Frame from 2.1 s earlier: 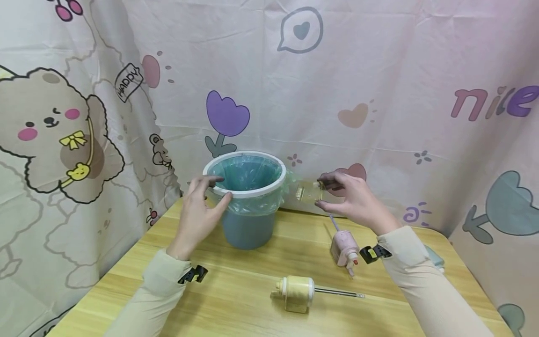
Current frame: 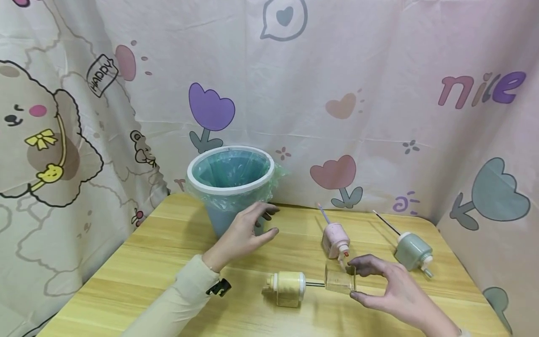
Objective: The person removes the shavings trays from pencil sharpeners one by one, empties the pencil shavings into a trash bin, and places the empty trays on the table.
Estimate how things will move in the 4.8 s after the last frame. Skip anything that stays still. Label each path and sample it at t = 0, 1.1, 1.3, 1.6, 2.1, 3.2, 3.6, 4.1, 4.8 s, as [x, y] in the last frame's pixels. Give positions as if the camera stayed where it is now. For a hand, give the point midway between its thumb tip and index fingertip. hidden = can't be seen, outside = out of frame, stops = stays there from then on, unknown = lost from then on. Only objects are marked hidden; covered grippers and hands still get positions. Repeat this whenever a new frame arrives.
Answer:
clear yellow shavings tray: [339, 278] [333, 303] [331, 305] [328, 309] stops
left hand: [273, 222] [279, 230] [279, 232] [280, 234] [280, 236] [280, 236] [281, 237] [280, 239] [282, 243]
right hand: [346, 285] [339, 309] [336, 311] [335, 315] [332, 316] [330, 318] [334, 319] [344, 301] [346, 251]

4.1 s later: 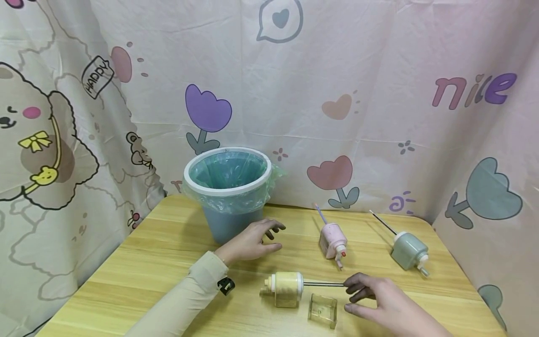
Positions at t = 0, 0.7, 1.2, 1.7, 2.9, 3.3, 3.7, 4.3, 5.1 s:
pink pencil sharpener with purple pencil: [332, 242] [332, 242] [332, 242] [332, 240] [337, 235] [336, 232] [333, 235] [325, 239] [318, 244]
clear smoky pink shavings tray: hidden hidden hidden hidden [327, 240] [325, 238] [321, 240] [312, 245] [304, 249]
left hand: [278, 239] [279, 244] [278, 246] [277, 246] [278, 244] [284, 245] [289, 245] [292, 242] [297, 244]
right hand: [341, 301] [343, 251] [335, 236] [329, 236] [337, 233] [336, 231] [332, 233] [322, 237] [312, 243]

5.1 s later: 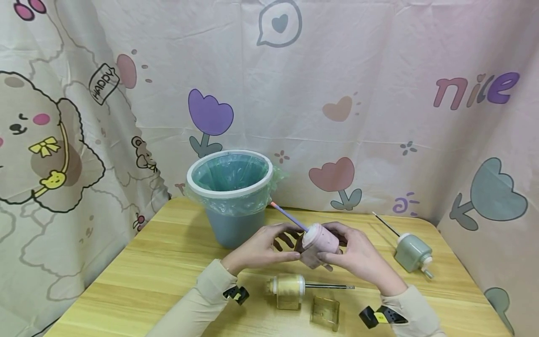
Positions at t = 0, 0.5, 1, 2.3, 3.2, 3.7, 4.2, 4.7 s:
clear smoky pink shavings tray: [305, 250] [302, 251] [301, 254] [298, 255] [297, 255] [297, 254] [295, 250] [292, 246]
left hand: [298, 246] [297, 249] [296, 255] [294, 255] [292, 254] [291, 254] [284, 251] [281, 248]

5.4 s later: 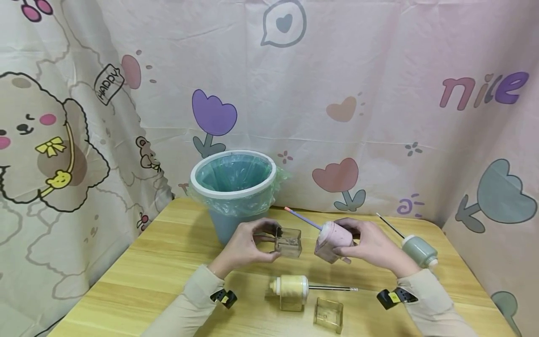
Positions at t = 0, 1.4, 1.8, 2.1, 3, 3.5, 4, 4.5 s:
pink pencil sharpener with purple pencil: [333, 242] [344, 240] [339, 241] stops
clear smoky pink shavings tray: [288, 242] [277, 237] [274, 234] [273, 233] [264, 226] [257, 219] [242, 206] [231, 200]
left hand: [275, 244] [263, 240] [261, 238] [258, 237] [249, 230] [241, 223] [224, 208] [214, 201]
right hand: [330, 239] [342, 238] [338, 240] [336, 240] [337, 240] [335, 229] [311, 210] [284, 192]

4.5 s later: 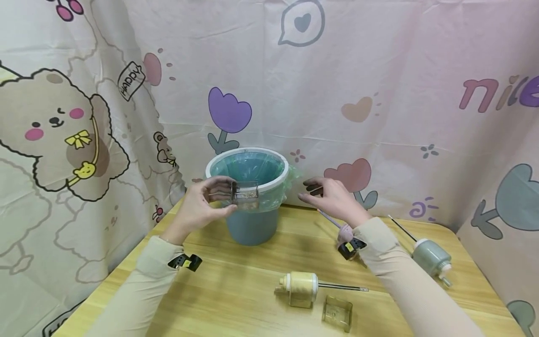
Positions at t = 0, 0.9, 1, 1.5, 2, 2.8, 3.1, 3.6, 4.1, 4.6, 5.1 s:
clear smoky pink shavings tray: [245, 196] [224, 183] [221, 180] [220, 170] [229, 167] [235, 169] [236, 172] [239, 175] hidden hidden hidden
left hand: [228, 196] [207, 183] [204, 180] [207, 169] [216, 167] [227, 169] [229, 168] [236, 164] [239, 167] [238, 168] [235, 169]
right hand: [297, 190] [277, 177] [277, 176] stops

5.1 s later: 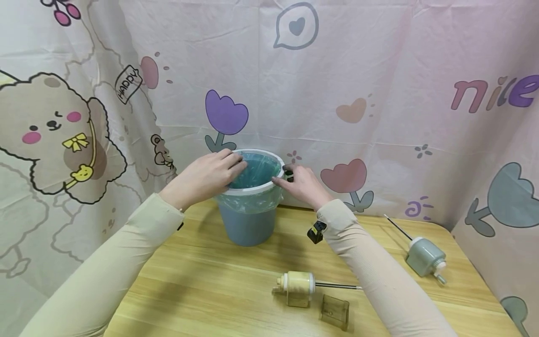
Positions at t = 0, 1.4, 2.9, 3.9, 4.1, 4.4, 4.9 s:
clear smoky pink shavings tray: hidden [276, 207] [299, 238] [301, 243] [302, 242] [304, 241] [307, 239]
left hand: [231, 170] [265, 210] [288, 239] [293, 245] [293, 246] [294, 245] [297, 243]
right hand: [272, 173] [306, 188] [345, 214] [357, 223] [361, 224] [368, 224] [376, 225]

